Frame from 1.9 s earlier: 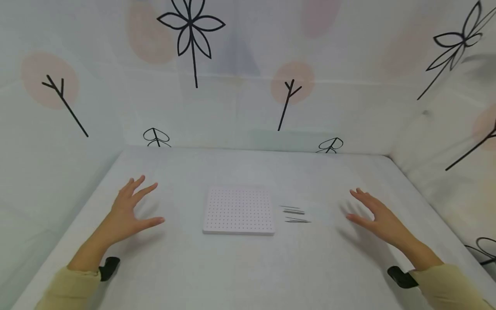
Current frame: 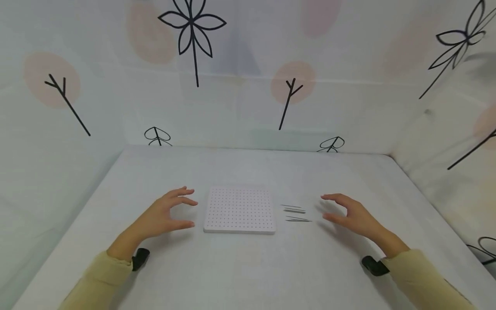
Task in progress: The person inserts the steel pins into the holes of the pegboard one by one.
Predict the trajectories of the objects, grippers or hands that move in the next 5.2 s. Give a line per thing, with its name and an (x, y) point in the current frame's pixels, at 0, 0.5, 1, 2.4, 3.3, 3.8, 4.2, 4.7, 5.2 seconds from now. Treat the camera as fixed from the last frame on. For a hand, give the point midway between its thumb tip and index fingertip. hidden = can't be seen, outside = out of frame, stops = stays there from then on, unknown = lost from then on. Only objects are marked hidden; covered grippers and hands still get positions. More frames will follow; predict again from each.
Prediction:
thin steel pin: (291, 206) (291, 206) (291, 206) (291, 206) (291, 206) (289, 206) (289, 205) (287, 198) (284, 198)
left hand: (201, 217) (207, 222) (212, 223) (214, 230) stops
right hand: (330, 208) (325, 209) (317, 209) (301, 206) (292, 206) (292, 206) (293, 204) (294, 198) (291, 200)

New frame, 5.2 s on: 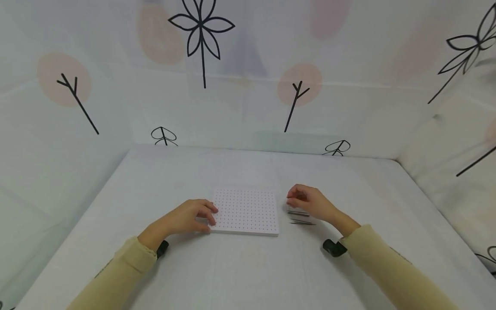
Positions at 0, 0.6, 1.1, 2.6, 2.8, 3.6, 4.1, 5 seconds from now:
thin steel pin: (289, 201) (283, 202) (277, 203) (258, 206) (253, 207) (245, 207) stops
right hand: (295, 202) (289, 203) (284, 203) (266, 205) (261, 206) (254, 205) stops

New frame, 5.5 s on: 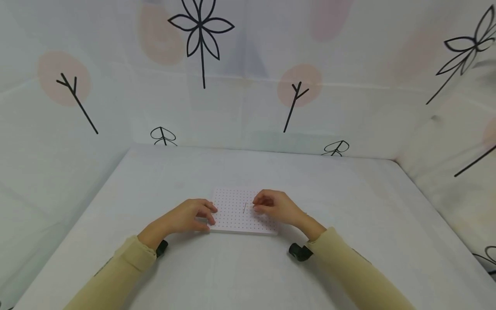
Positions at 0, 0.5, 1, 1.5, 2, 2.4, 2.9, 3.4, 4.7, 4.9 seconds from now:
thin steel pin: hidden hidden hidden hidden (296, 212) (296, 212) (296, 212) (295, 212) (290, 204) (288, 204)
right hand: (261, 209) (270, 211) (283, 211) (291, 213) (300, 213) (304, 214) (301, 213) (300, 214) (296, 206) (293, 206)

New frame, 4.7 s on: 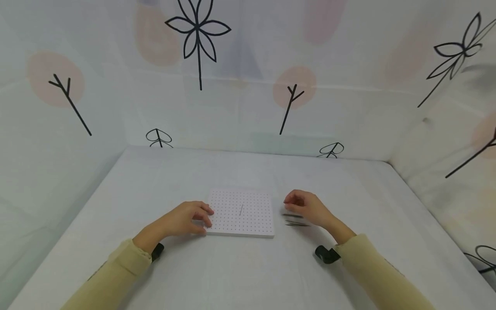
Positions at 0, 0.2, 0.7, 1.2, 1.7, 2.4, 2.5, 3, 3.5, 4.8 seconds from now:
thin steel pin: (287, 205) (285, 206) (278, 207) (270, 207) (262, 208) (251, 209) (249, 210) (246, 209) stops
right hand: (292, 207) (290, 207) (284, 208) (277, 208) (269, 209) (259, 209) (258, 209) (256, 208) (253, 210) (265, 215)

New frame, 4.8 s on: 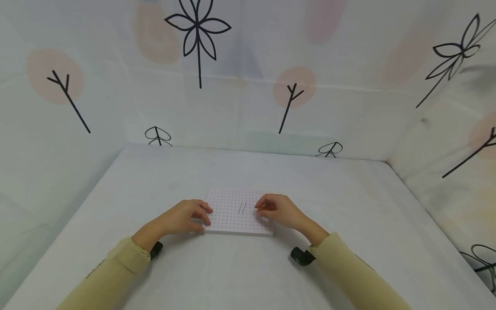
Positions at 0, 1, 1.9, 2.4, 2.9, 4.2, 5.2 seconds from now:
thin steel pin: hidden hidden (291, 214) (291, 214) (291, 215) (287, 206) (269, 205)
right hand: (264, 213) (286, 215) (300, 219) (298, 214) (297, 216) (293, 207) (276, 203)

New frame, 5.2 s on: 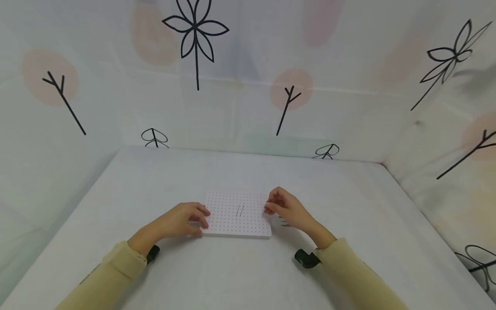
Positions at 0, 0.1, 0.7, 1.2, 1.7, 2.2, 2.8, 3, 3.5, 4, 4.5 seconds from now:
thin steel pin: (267, 207) (264, 208) (254, 209) (249, 210) stops
right hand: (274, 205) (272, 205) (263, 206) (257, 209) (256, 209) (253, 210) (253, 213) (255, 214) (263, 216) (271, 216) (282, 217)

